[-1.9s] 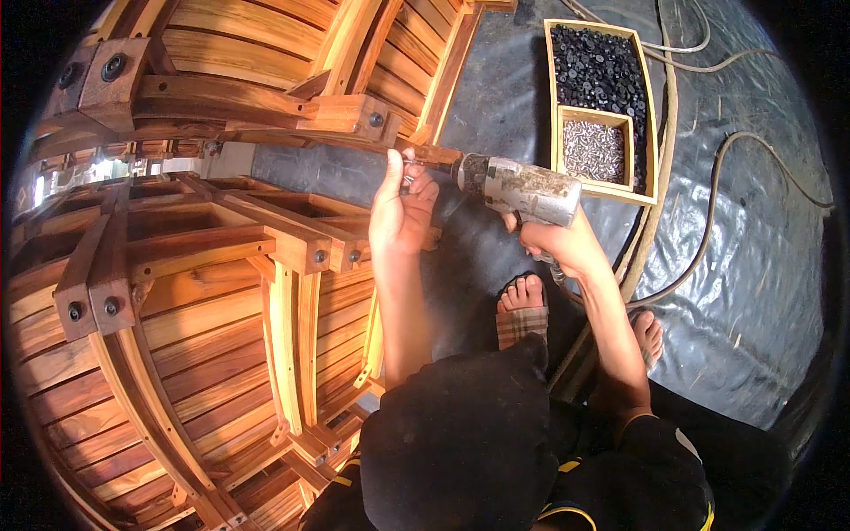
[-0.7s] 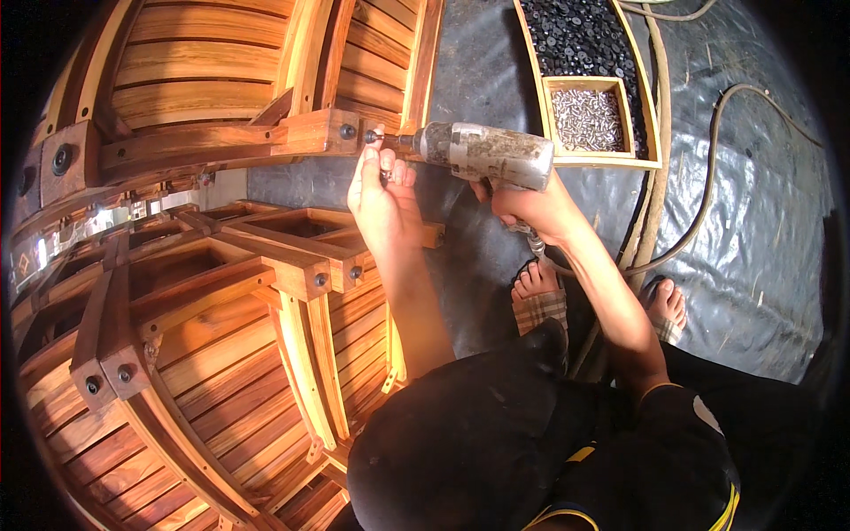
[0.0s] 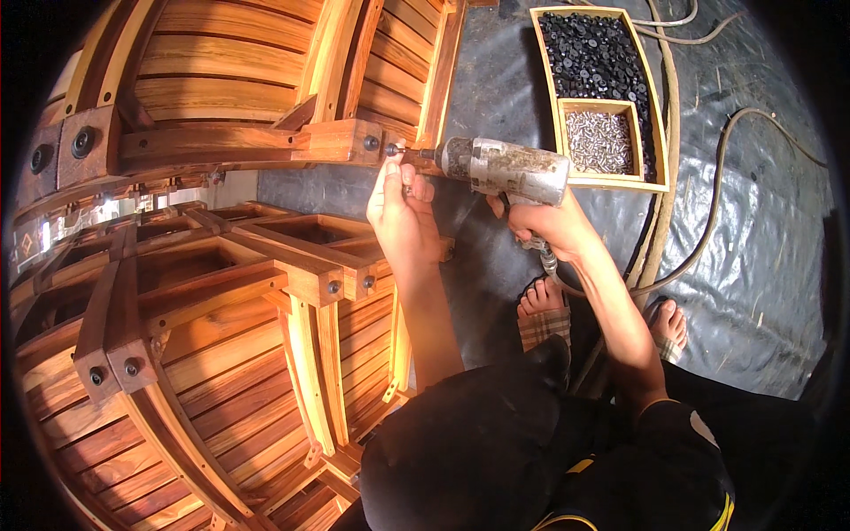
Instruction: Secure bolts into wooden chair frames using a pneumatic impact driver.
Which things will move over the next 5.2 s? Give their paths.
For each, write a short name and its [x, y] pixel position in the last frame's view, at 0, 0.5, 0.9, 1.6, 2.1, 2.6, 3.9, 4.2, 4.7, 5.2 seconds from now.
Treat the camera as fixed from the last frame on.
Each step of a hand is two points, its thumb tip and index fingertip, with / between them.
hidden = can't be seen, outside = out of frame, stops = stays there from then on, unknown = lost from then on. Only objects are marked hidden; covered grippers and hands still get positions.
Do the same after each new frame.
silver pneumatic impact driver: [510, 171] [511, 173] [513, 171] [497, 172] [492, 171] [492, 170] [503, 210] [509, 207] [532, 196] [537, 195]
left hand: [393, 165]/[401, 150] [392, 165]/[402, 153] [413, 186]/[421, 169] [478, 257]/[488, 246] [466, 255]/[480, 255] [440, 244]/[457, 244] [392, 191]/[409, 196] [402, 185]/[421, 188] [440, 204]/[447, 189] [443, 207]/[451, 202]
right hand: [509, 212]/[489, 183] [515, 220]/[490, 185] [518, 218]/[495, 184] [495, 215]/[481, 178] [490, 214]/[477, 182] [485, 211]/[476, 182] [504, 245]/[488, 222] [512, 246]/[494, 220] [530, 239]/[516, 212] [534, 241]/[520, 213]

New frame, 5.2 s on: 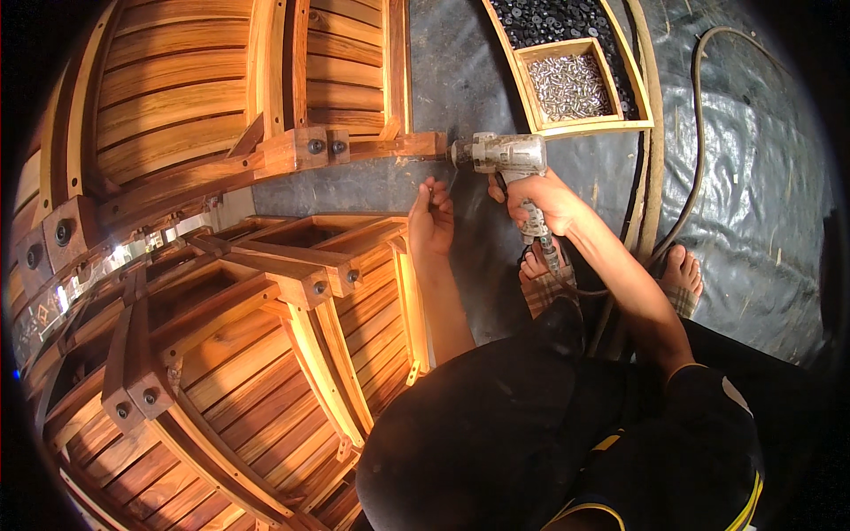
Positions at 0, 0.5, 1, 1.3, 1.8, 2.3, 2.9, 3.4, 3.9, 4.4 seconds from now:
silver pneumatic impact driver: [507, 155] [508, 151] [506, 153] [505, 155] [500, 163] [504, 162] [535, 159] [525, 123] [516, 139] [514, 140]
round black plastic foot cap: hidden hidden [437, 200] [420, 188] [408, 172] [425, 166] [466, 155] [454, 130] [453, 140] [454, 141]
left hand: [423, 186]/[431, 179] [447, 199]/[451, 188] [424, 186]/[440, 189] [406, 179]/[423, 169] [393, 165]/[411, 164] [405, 157]/[420, 159] [448, 147]/[460, 154] [439, 121]/[452, 127] [444, 150]/[447, 147] [445, 151]/[445, 147]
right hand: [514, 204]/[494, 178] [517, 201]/[496, 178] [514, 203]/[495, 181] [514, 204]/[496, 181] [503, 204]/[492, 189] [510, 204]/[496, 185] [536, 199]/[527, 183] [529, 159]/[517, 146] [515, 171]/[507, 164] [512, 169]/[502, 161]

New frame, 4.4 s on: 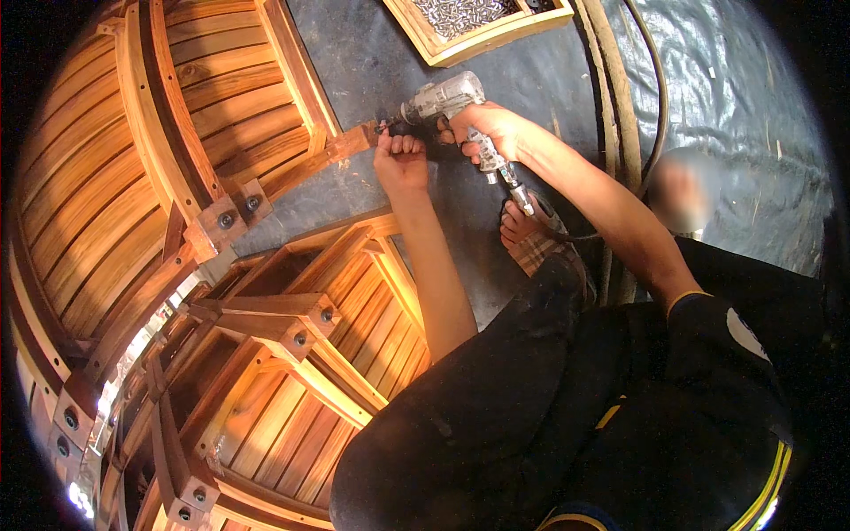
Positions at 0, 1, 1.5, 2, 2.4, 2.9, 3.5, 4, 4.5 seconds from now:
left hand: [384, 133]/[383, 129] [382, 133]/[384, 129] [388, 134]/[383, 126] [449, 198]/[450, 188] [456, 197]/[463, 190] [445, 202]/[450, 191] stops

